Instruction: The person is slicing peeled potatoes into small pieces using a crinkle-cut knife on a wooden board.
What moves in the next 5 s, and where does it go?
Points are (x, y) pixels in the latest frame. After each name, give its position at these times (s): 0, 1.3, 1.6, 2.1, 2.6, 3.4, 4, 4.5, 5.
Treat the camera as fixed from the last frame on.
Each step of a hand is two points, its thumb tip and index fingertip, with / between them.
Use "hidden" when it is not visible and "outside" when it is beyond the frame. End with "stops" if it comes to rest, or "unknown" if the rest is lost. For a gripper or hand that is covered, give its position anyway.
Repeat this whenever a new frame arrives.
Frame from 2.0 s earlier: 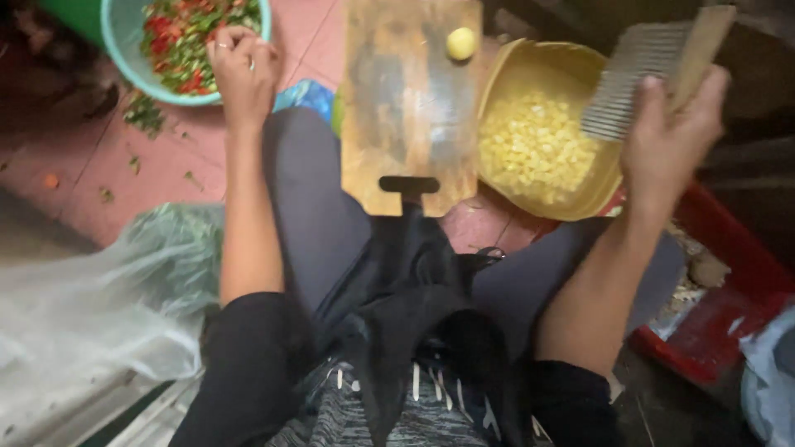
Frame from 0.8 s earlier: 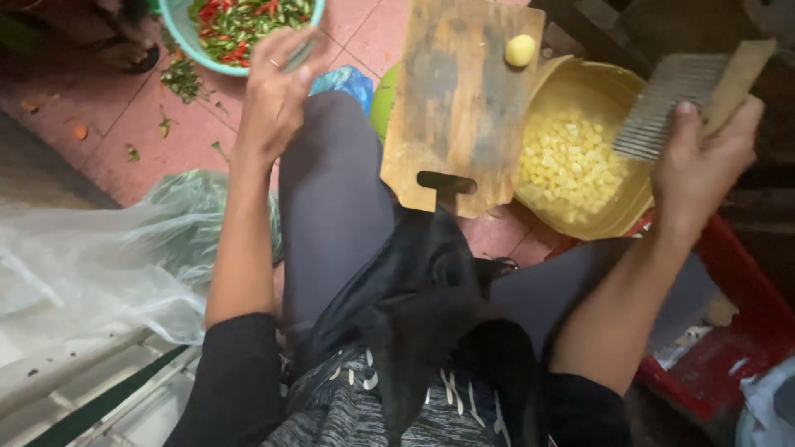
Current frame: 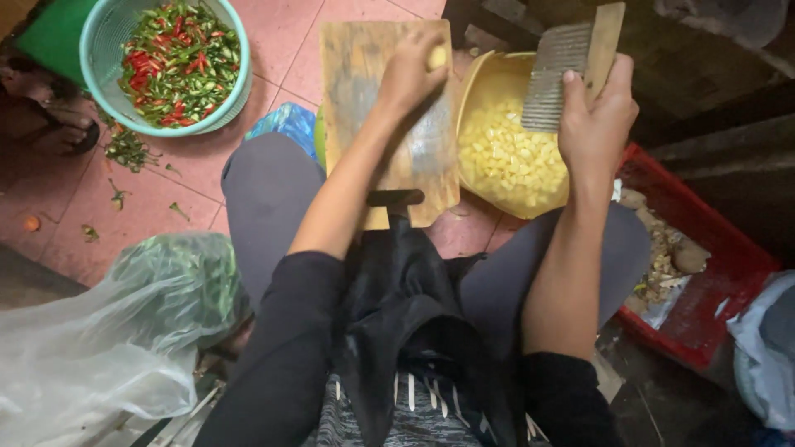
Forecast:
crinkle-cut knife with wooden handle: (571, 68) (388, 68) (391, 71) (419, 55) (402, 85) (473, 82) (413, 94) (381, 89) (612, 80)
peeled potato piece: (437, 57) hidden (382, 120) (392, 121) (391, 130) (391, 124) (387, 119) hidden hidden
peeled potato half: hidden hidden hidden (392, 77) (392, 77) (392, 77) (392, 77) (392, 77) (394, 98)
left hand: (440, 62)/(441, 41) (386, 121)/(382, 113) (387, 125)/(381, 109) (396, 130)/(390, 107) (389, 134)/(388, 120) (392, 135)/(390, 110) (388, 131)/(382, 107) (388, 130)/(385, 112) (453, 87)/(454, 61)
right hand: (572, 74)/(593, 63) (391, 93)/(399, 75) (393, 93)/(404, 76) (421, 61)/(433, 35) (405, 102)/(417, 81) (479, 82)/(490, 70) (418, 100)/(432, 84) (396, 111)/(400, 95) (610, 91)/(632, 75)

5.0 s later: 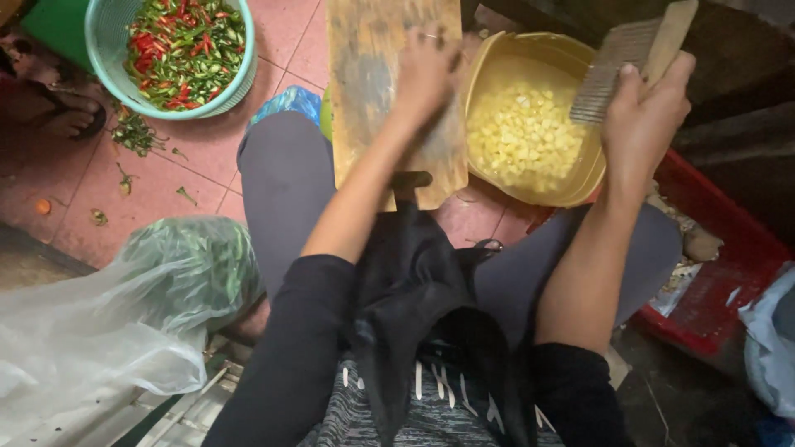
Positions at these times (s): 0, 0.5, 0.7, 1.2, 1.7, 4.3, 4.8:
crinkle-cut knife with wooden handle: (634, 62) (447, 67) (413, 66) (397, 57) (471, 67) hidden hidden
peeled potato half: (405, 82) (407, 104) (397, 109) (398, 111) (399, 113) hidden hidden
left hand: (464, 71)/(466, 43) (406, 114)/(400, 96) (395, 110)/(393, 102) (394, 111)/(392, 104) (397, 128)/(407, 101) (337, 164)/(340, 165) (294, 141)/(296, 129)
right hand: (631, 74)/(656, 56) (452, 75)/(466, 56) (418, 76)/(433, 47) (404, 84)/(414, 66) (471, 65)/(487, 54) unknown

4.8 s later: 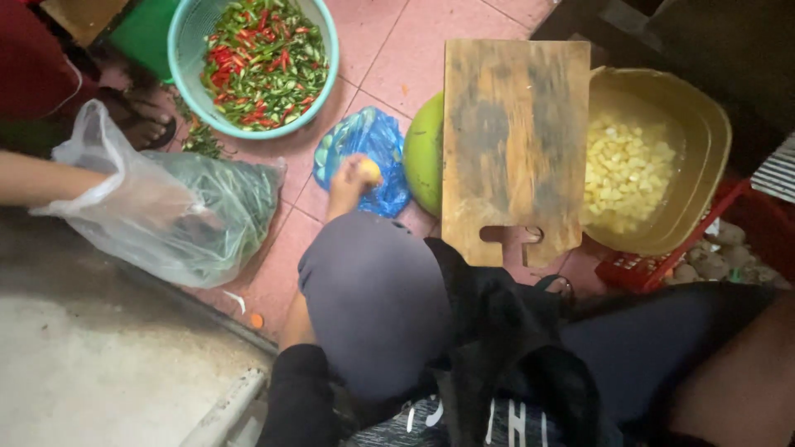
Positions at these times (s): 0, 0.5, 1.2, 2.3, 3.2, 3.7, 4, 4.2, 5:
crinkle-cut knife with wooden handle: hidden hidden (695, 173) (544, 125) (528, 124) (544, 129) (528, 135) (523, 129) (589, 142)
round peeled potato: (368, 171) (343, 131) (543, 171) (521, 162) (518, 170) (511, 172) (511, 177) (511, 175) (511, 169)
left hand: (367, 172)/(369, 159) (307, 112)/(360, 86) (551, 170)/(534, 138) (518, 162)/(513, 157) (524, 182)/(514, 160) (510, 179)/(507, 162) (506, 174)/(507, 166) (507, 176)/(508, 169) (505, 186)/(508, 156)

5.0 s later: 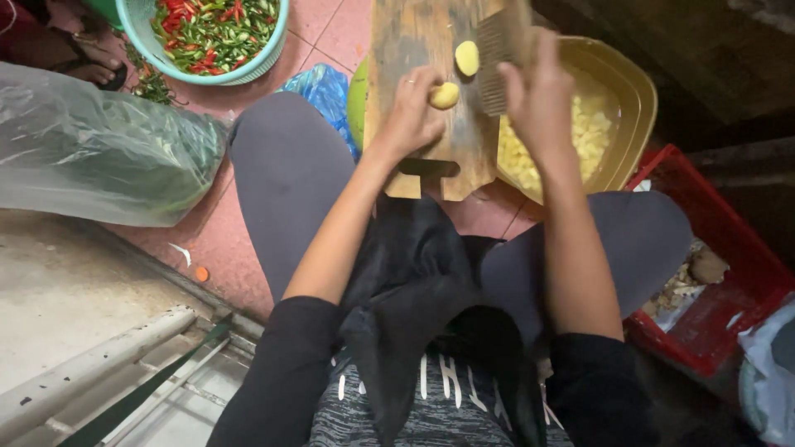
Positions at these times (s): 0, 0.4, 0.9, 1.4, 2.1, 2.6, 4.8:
crinkle-cut knife with wooden handle: (503, 52) (455, 54) (500, 77) (608, 43) (459, 33) (482, 36) outside
round peeled potato: (443, 94) (443, 102) (501, 124) hidden hidden hidden hidden
peeled potato half: (467, 57) (467, 57) (467, 57) (456, 69) (452, 86) (452, 78) hidden
left hand: (439, 114)/(440, 80) (441, 109)/(444, 89) (497, 131)/(502, 105) (457, 77)/(460, 61) (451, 84)/(450, 73) (454, 90)/(448, 76) (286, 50)/(292, 51)
right hand: (508, 59)/(535, 32) (457, 78)/(470, 54) (518, 102)/(527, 81) (617, 44)/(662, 8) (467, 58)/outside (489, 45)/outside outside

